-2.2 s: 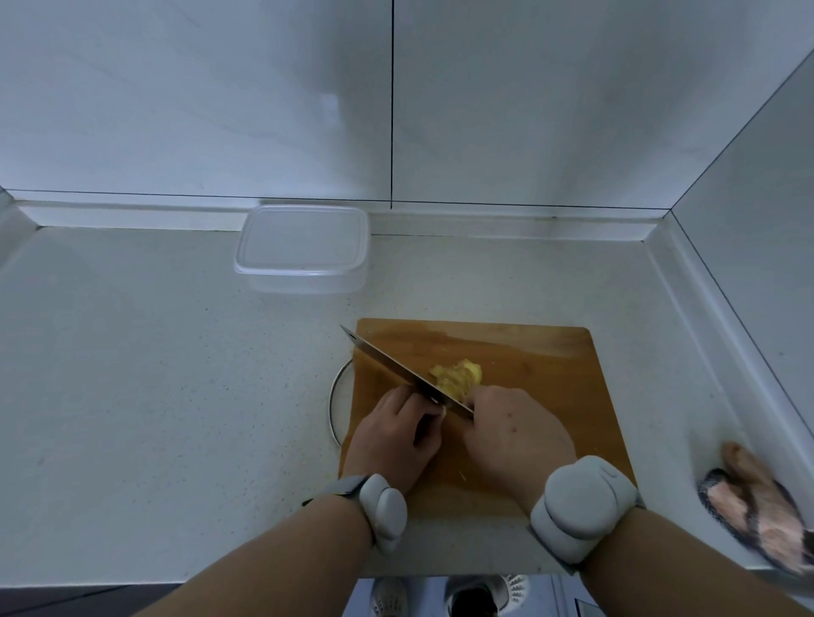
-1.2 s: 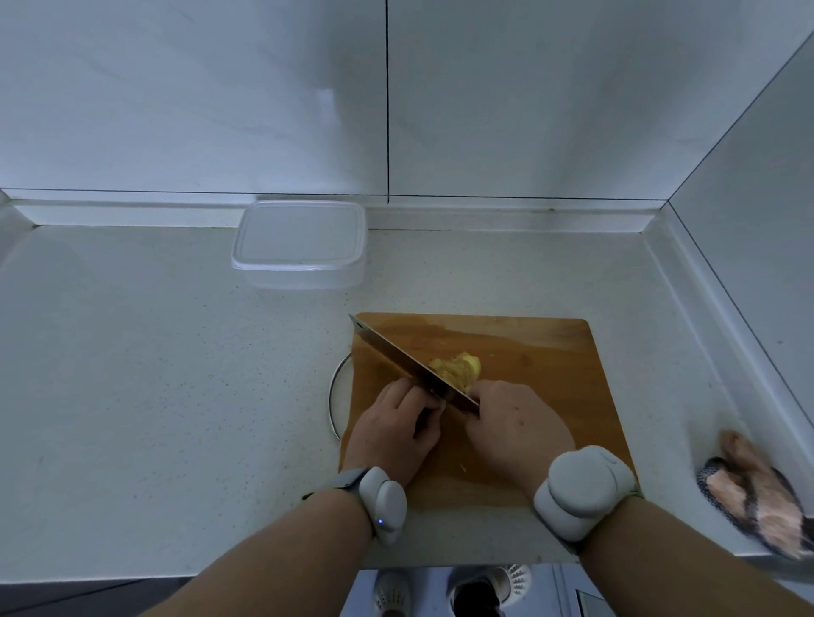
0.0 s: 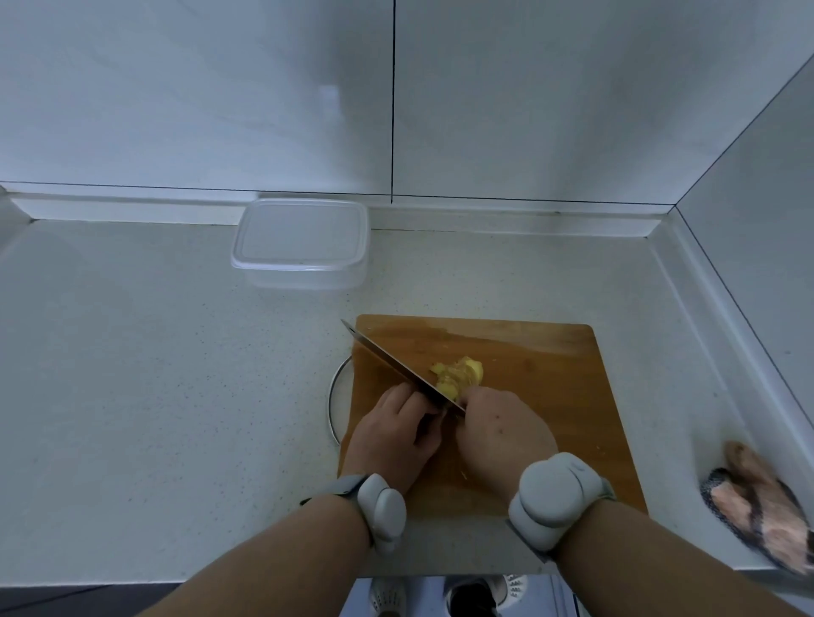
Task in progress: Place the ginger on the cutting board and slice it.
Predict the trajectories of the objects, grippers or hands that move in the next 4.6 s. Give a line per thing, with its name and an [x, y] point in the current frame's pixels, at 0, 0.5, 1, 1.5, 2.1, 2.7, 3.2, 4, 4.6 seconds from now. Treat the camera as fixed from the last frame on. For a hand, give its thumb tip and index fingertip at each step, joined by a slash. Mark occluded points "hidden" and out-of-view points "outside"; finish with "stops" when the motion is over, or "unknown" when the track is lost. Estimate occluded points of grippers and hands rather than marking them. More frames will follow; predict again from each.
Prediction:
steel cleaver with wooden handle: [406, 370] [409, 369] [404, 370] [399, 368] [409, 370] [417, 380] [413, 379] [419, 383] [398, 369]
right hand: [467, 413]/[459, 421] [473, 412]/[470, 428] [471, 417]/[466, 429] [463, 411]/[458, 425] [473, 417]/[469, 432] [478, 425]/[475, 439] [479, 430]/[472, 442] [487, 433]/[479, 443] [462, 416]/[461, 435]

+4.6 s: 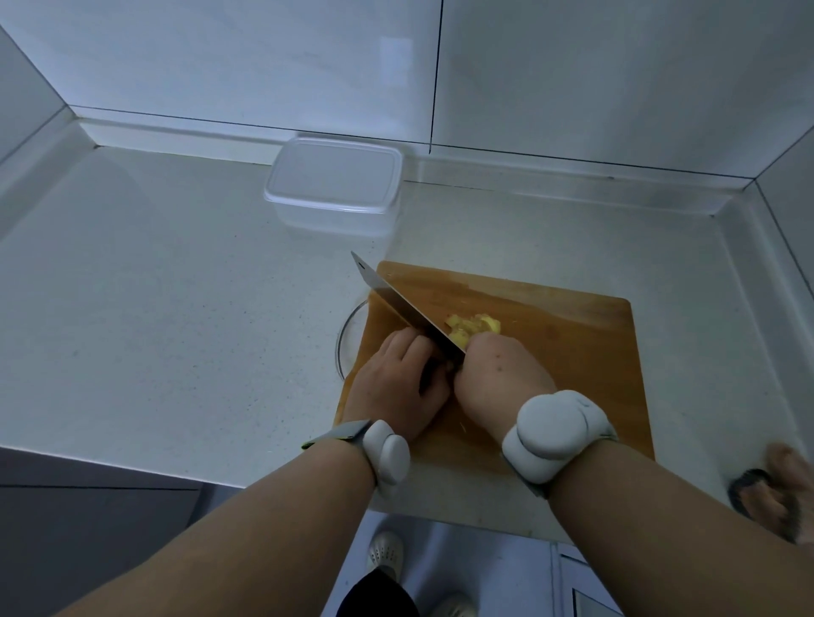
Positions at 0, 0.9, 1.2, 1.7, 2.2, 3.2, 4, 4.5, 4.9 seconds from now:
steel cleaver with wooden handle: [410, 312] [426, 329] [416, 325] [408, 317] [431, 329] [404, 314] [429, 328] [413, 323] [403, 316]
right hand: [469, 368]/[465, 386] [494, 389]/[486, 401] [487, 386]/[475, 398] [470, 370]/[470, 390] [499, 389]/[486, 395] [468, 370]/[467, 387] [490, 389]/[483, 394] [479, 382]/[469, 394] [463, 368]/[460, 387]

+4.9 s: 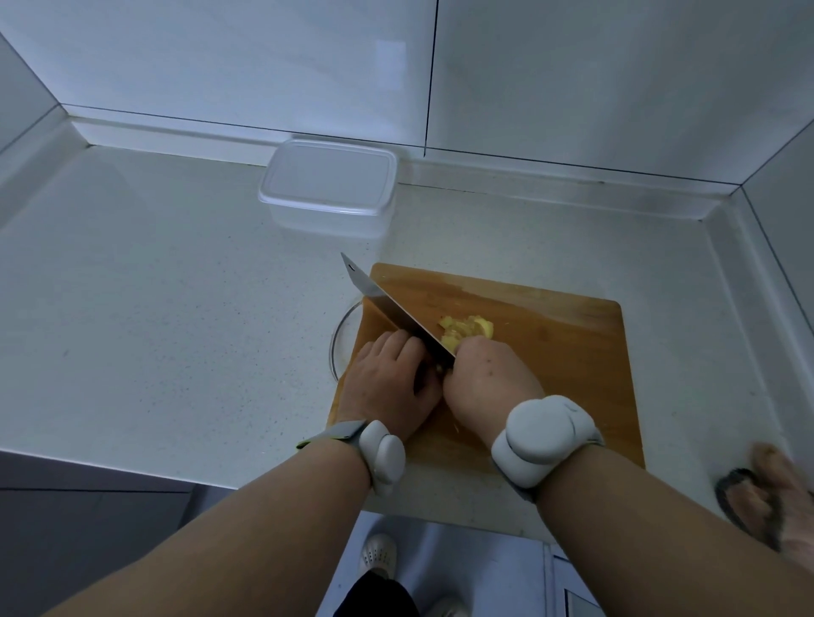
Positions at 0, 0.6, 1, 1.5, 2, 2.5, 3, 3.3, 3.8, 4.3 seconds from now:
steel cleaver with wooden handle: [397, 317] [424, 332] [416, 331] [400, 320] [430, 337] [431, 337] [419, 332] [412, 325] [416, 336] [438, 321]
yellow ginger: [462, 331] [466, 336] [464, 338] [463, 333] [466, 339] [467, 339] [465, 340] [463, 338] [465, 347] [453, 356]
right hand: [456, 369]/[453, 388] [484, 394]/[477, 400] [481, 390]/[472, 398] [460, 376]/[460, 396] [484, 394]/[478, 391] [488, 397]/[478, 395] [479, 394]/[473, 389] [469, 388]/[463, 389] [480, 399]/[477, 407] [482, 378]/[482, 389]

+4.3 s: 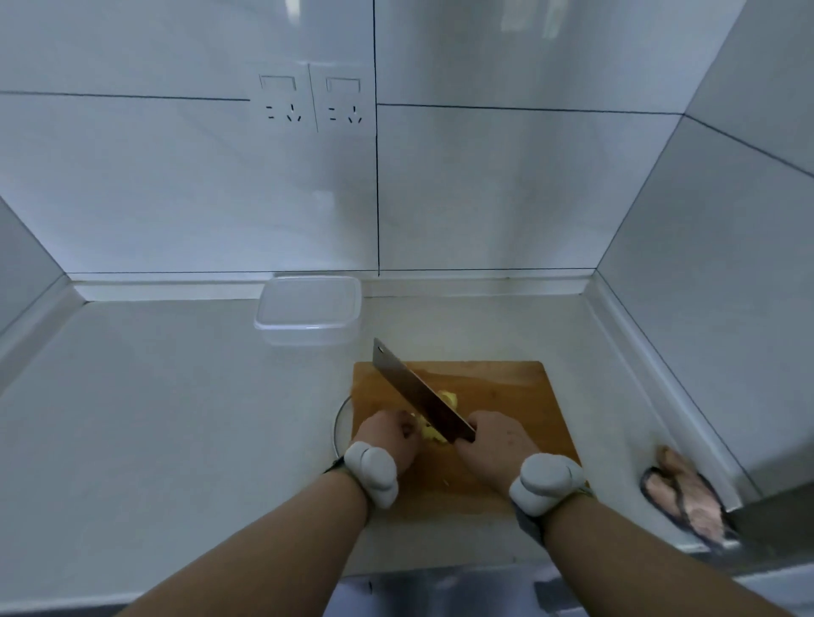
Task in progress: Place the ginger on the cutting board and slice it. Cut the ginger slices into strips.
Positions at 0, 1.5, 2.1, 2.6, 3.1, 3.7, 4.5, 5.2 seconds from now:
steel cleaver with wooden handle: [420, 396] [447, 330] [523, 364] [537, 387] stops
left hand: [419, 426]/[420, 432] [427, 356]/[440, 351] [410, 388]/[414, 380] [414, 397]/[414, 392] [410, 408]/[412, 401] [428, 381]/[432, 381] [430, 388]/[438, 369] [432, 388]/[446, 380]
right hand: [458, 434]/[459, 442] [450, 370]/[458, 374] [530, 397]/[545, 391] [541, 428]/[549, 416] [541, 429]/[545, 417] [447, 395]/[449, 389] [463, 412]/[460, 407] [470, 396]/[470, 390]

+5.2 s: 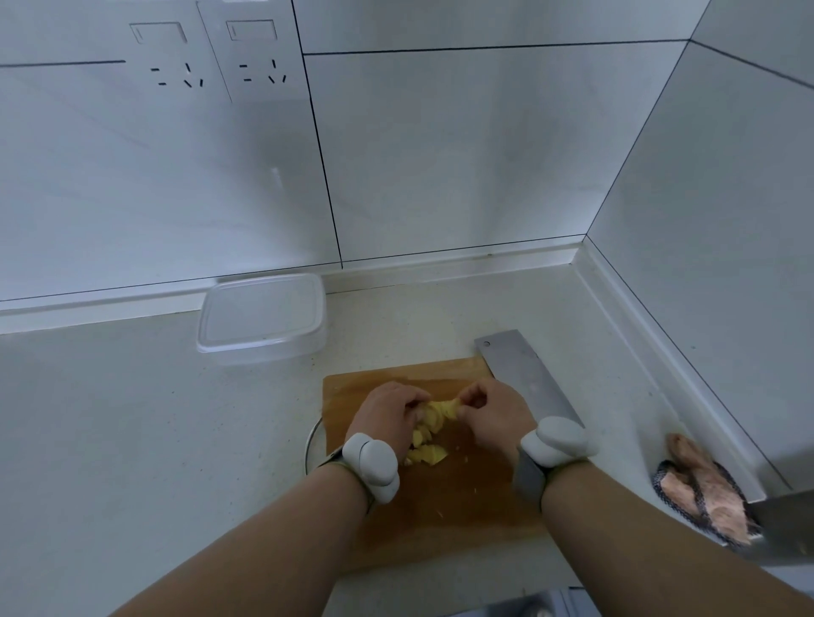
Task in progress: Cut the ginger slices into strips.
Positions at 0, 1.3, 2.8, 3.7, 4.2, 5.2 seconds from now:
yellow ginger: [430, 429] [421, 430] [424, 433] [420, 432] [414, 439] [420, 434]
left hand: [414, 402]/[429, 388] [429, 433]/[412, 398] [410, 437]/[410, 431] [411, 458]/[412, 444] [407, 457]/[405, 443] [427, 489]/[415, 472]
right hand: [459, 407]/[458, 401] [424, 397]/[426, 395] [430, 442]/[444, 437] [434, 452]/[436, 434] [425, 438]/[425, 429] [428, 444]/[433, 447]

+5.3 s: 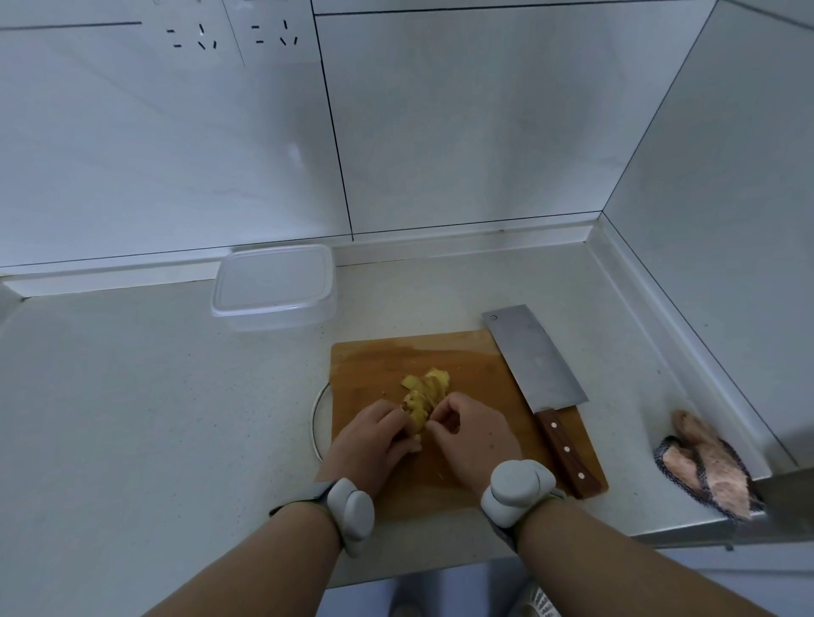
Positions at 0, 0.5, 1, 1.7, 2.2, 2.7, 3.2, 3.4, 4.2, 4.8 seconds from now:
left hand: [421, 441]/[413, 432] [413, 422]/[407, 416] [418, 416]/[412, 402] [419, 411]/[412, 394] [418, 411]/[414, 394] [420, 410]/[416, 384] [431, 411]/[408, 374] [427, 411]/[413, 378] [429, 408]/[412, 386] [422, 410]/[416, 377]
right hand: [427, 417]/[432, 418] [417, 421]/[421, 422] [447, 403]/[445, 400] [444, 392]/[441, 389] [439, 388]/[436, 386] [435, 378]/[429, 376] [436, 389]/[432, 380] [431, 384]/[426, 378] [432, 377]/[430, 375] [435, 387]/[436, 385]

